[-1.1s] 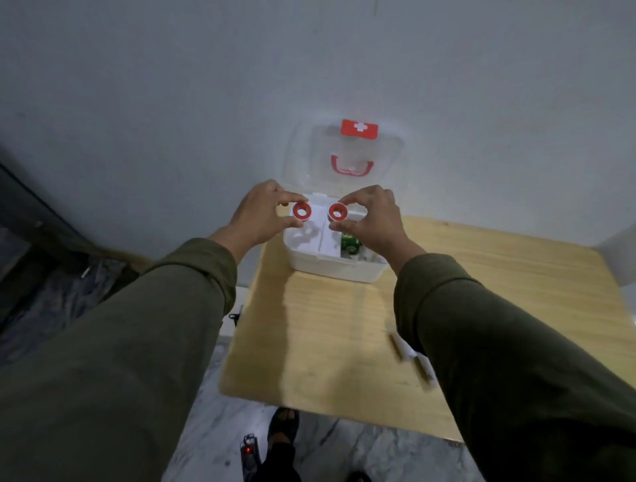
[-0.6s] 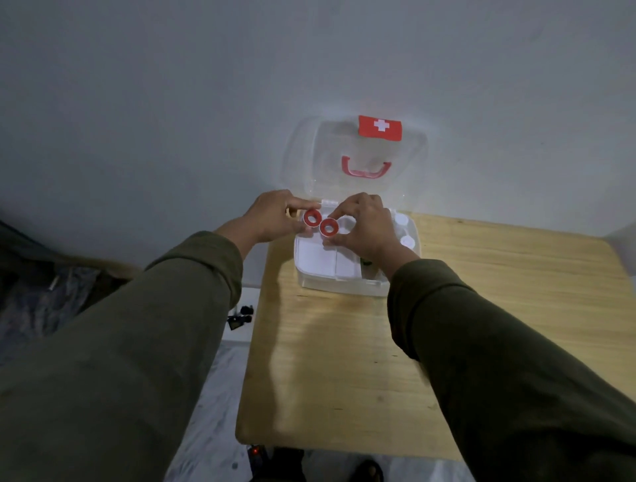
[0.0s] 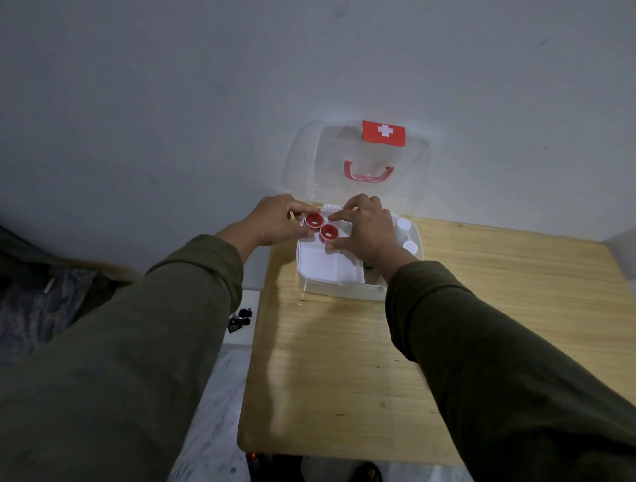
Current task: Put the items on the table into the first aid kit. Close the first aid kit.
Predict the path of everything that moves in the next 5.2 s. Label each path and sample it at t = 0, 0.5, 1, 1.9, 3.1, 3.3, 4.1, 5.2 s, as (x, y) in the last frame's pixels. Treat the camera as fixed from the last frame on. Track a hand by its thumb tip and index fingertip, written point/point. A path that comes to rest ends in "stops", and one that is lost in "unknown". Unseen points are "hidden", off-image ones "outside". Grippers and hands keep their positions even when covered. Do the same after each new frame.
short white bandage roll: (435, 370) (435, 370) (435, 370) (421, 324) (318, 263) (318, 263) (318, 263) hidden
long white bandage roll: (461, 388) (461, 388) (461, 388) (483, 321) (352, 250) stops
clear first aid kit lid with red handle: (363, 166) (363, 166) (363, 166) (363, 166) (363, 166) (363, 166) (362, 176) (359, 244)
left hand: (315, 231)/(319, 207) (355, 231)/(350, 208) (445, 384)/(429, 339) (434, 353)/(419, 302) (326, 223)/(315, 207) (314, 157)/(296, 136) (317, 130)/(320, 141) (337, 284)/(329, 249)
right hand: (323, 241)/(330, 214) (410, 238)/(420, 208) (464, 393)/(460, 345) (474, 333)/(473, 304) (376, 205)/(387, 192) (408, 144)/(439, 124) (413, 138)/(399, 149) (361, 307)/(374, 267)

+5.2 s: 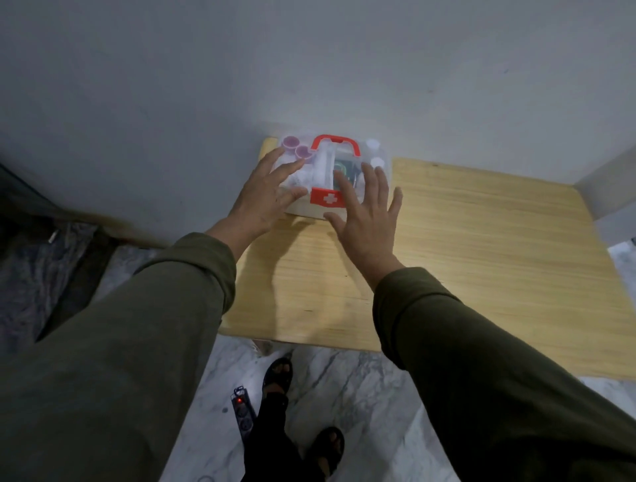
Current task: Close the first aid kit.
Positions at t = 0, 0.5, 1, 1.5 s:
clear first aid kit lid with red handle: (332, 167) (332, 166) (332, 146) (332, 139)
left hand: (305, 186)/(299, 157) (308, 194)/(301, 151) (303, 167)/(303, 133) (306, 159)/(304, 125)
right hand: (328, 212)/(339, 173) (336, 203)/(347, 160) (336, 177)/(343, 137) (337, 169)/(343, 129)

